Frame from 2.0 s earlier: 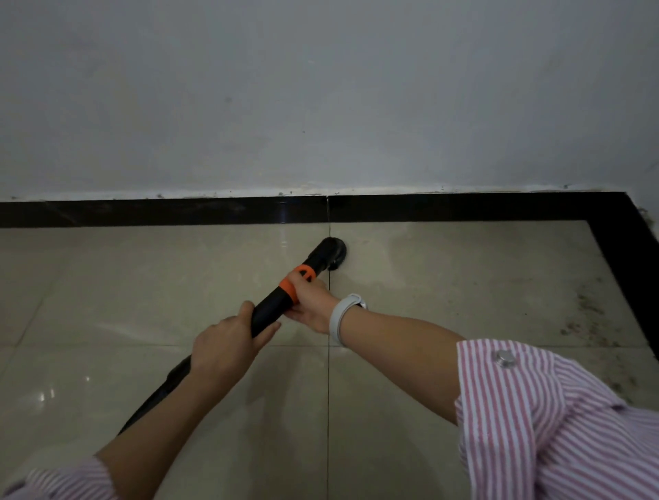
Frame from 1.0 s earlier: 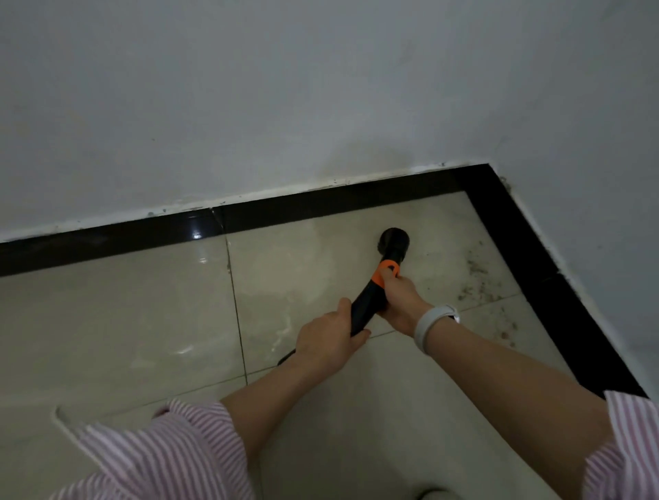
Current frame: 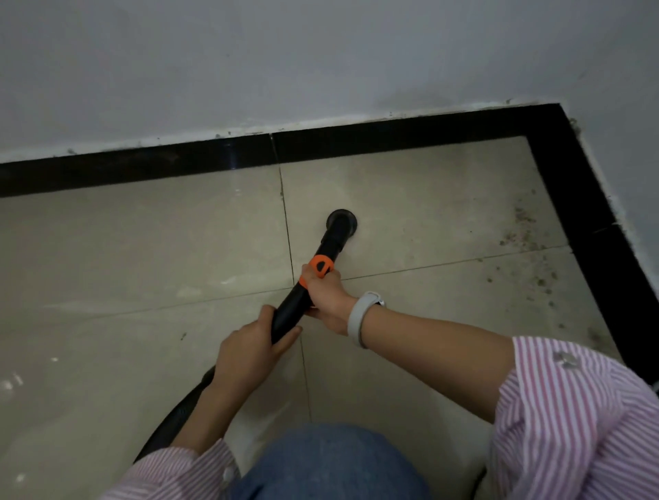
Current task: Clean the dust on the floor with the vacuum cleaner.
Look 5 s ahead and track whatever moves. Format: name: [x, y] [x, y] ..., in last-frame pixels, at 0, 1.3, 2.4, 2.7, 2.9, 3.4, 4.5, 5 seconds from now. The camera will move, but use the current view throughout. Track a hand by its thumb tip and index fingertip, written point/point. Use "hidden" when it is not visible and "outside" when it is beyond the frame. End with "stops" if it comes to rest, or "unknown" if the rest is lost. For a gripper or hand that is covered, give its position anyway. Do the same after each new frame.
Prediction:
black vacuum hose with orange collar and round nozzle: [300, 298] [480, 248] [471, 227] [496, 213] [498, 221] [500, 262] [477, 222] [480, 263]
left hand: [297, 326]/[273, 320] [479, 266]/[453, 258] [473, 242]/[449, 237] [498, 225]/[474, 222] [500, 231]/[474, 232] [500, 272]/[477, 267] [480, 234]/[454, 231] [483, 274]/[459, 262]
right hand: [301, 268]/[315, 273] [488, 221]/[483, 230] [486, 197]/[497, 206] [514, 185]/[533, 192] [517, 194]/[538, 201] [529, 239]/[557, 247] [495, 196]/[505, 204] [503, 241]/[504, 248]

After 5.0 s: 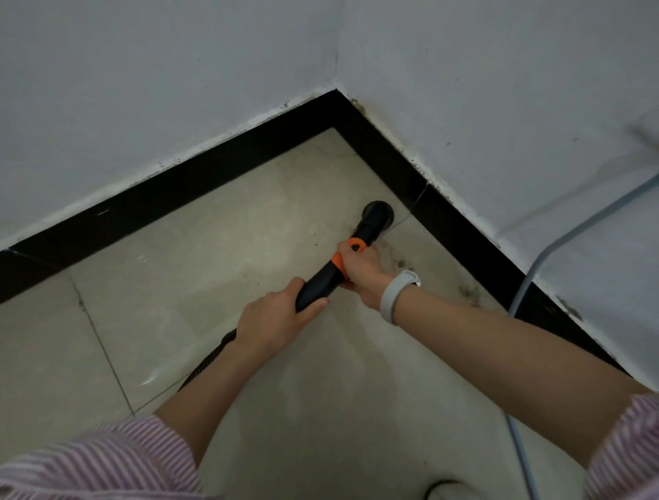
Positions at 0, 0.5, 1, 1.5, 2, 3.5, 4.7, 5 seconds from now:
black vacuum hose with orange collar and round nozzle: [326, 279] [257, 339] [156, 436] [263, 334] [354, 295] [240, 421] [364, 359] [339, 350]
left hand: [324, 296]/[303, 290] [255, 361]/[228, 358] [154, 475]/[119, 494] [260, 361]/[230, 359] [357, 318]/[327, 313] [234, 460]/[201, 472] [360, 383]/[331, 372] [340, 374]/[307, 374]
right hand: [340, 245]/[350, 248] [267, 296]/[282, 294] [161, 382]/[189, 370] [266, 294]/[282, 294] [358, 259]/[363, 265] [243, 371]/[256, 369] [379, 321]/[385, 329] [355, 313]/[370, 320]

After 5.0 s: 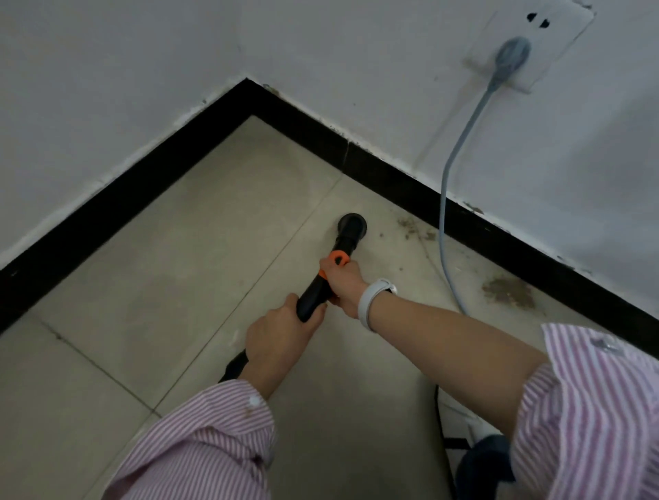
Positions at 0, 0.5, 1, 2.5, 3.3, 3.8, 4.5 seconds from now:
black vacuum hose with orange collar and round nozzle: [318, 291] [303, 296] [322, 328] [353, 277] [372, 275] [411, 300] [360, 300]
left hand: [325, 304]/[299, 316] [308, 310]/[283, 324] [330, 347]/[303, 358] [362, 295]/[336, 303] [380, 292]/[360, 294] [417, 318]/[396, 318] [367, 317]/[343, 319]
right hand: [322, 259]/[336, 264] [300, 269]/[311, 268] [323, 301]/[333, 296] [353, 252]/[360, 251] [376, 247]/[384, 253] [418, 273]/[429, 280] [366, 272]/[372, 274]

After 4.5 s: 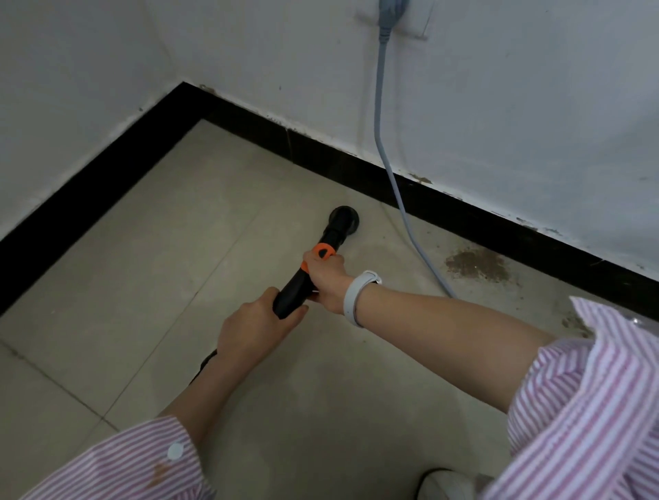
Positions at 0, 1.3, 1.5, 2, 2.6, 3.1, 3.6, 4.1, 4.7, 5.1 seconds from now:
black vacuum hose with orange collar and round nozzle: [300, 287] [259, 454] [308, 466] [343, 375] [385, 295] [362, 287] [407, 303] [479, 332] [404, 318] [408, 334]
gray power cord: [392, 180] [392, 180] [392, 180] [392, 180] [400, 203] [377, 211] [388, 251] stops
left hand: [302, 304]/[280, 308] outside/[233, 477] outside/[282, 476] [345, 397]/[317, 390] [392, 312]/[359, 314] [368, 303]/[342, 310] [416, 320]/[390, 325] [488, 353]/[453, 345] [413, 337]/[380, 338] [417, 354]/[386, 356]
right hand: [305, 257]/[319, 260] [268, 411]/[276, 414] [318, 424]/[323, 430] [350, 334]/[361, 340] [388, 261]/[390, 267] [363, 258]/[369, 263] [411, 274]/[415, 279] [486, 304]/[487, 310] [409, 284]/[410, 289] [411, 301]/[412, 308]

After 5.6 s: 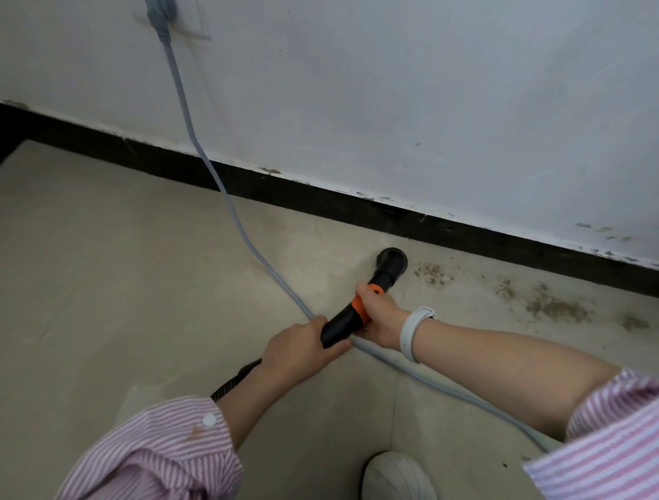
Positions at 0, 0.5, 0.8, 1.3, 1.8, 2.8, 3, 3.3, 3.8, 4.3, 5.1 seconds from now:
black vacuum hose with orange collar and round nozzle: [347, 321] [289, 292] [259, 281] [252, 343] [350, 351] [320, 294] [357, 308] [405, 307] [380, 304] [533, 392] [522, 216]
left hand: [350, 339]/[325, 336] [292, 307]/[264, 314] [264, 295]/[236, 305] [260, 359]/[231, 365] [350, 373]/[323, 362] [326, 311]/[304, 314] [362, 324]/[337, 323] [411, 323]/[383, 318] [387, 325]/[356, 315] [594, 461]/[509, 433] outside/[441, 312]
right hand: [352, 290]/[356, 298] [291, 264]/[295, 271] [259, 252]/[263, 258] [257, 307]/[262, 314] [357, 318]/[359, 328] [325, 265]/[329, 273] [365, 278]/[367, 285] [413, 282]/[414, 288] [393, 270]/[388, 281] [533, 311]/[510, 346] [452, 126]/[458, 188]

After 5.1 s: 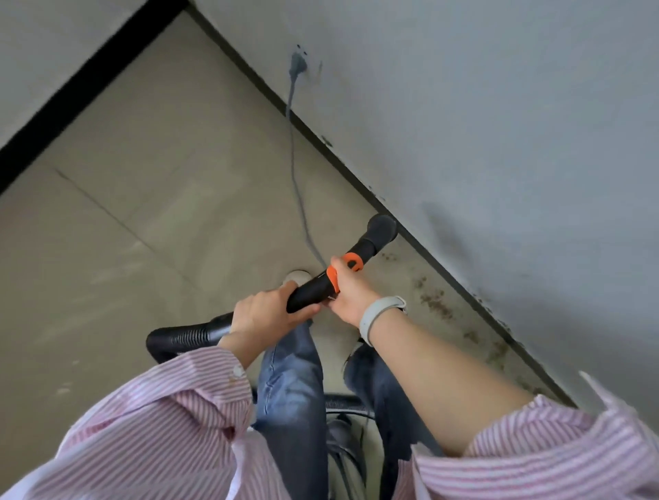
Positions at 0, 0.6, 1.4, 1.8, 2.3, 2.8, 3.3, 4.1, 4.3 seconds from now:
black vacuum hose with orange collar and round nozzle: [317, 289] [349, 318] [386, 334] [377, 313] [381, 295] [377, 320] [381, 315] [392, 312] [388, 303]
left hand: [318, 302]/[292, 294] [358, 332]/[330, 337] [395, 345]/[377, 350] [385, 322]/[372, 328] [391, 306]/[376, 311] [387, 331]/[375, 337] [388, 326]/[372, 327] [397, 325]/[383, 327] [392, 315]/[379, 317]
right hand: [326, 261]/[329, 268] [337, 288]/[342, 289] [380, 315]/[382, 319] [371, 297]/[372, 297] [375, 279]/[373, 278] [373, 304]/[370, 301] [379, 300]/[377, 301] [391, 301]/[388, 296] [386, 290]/[385, 286]

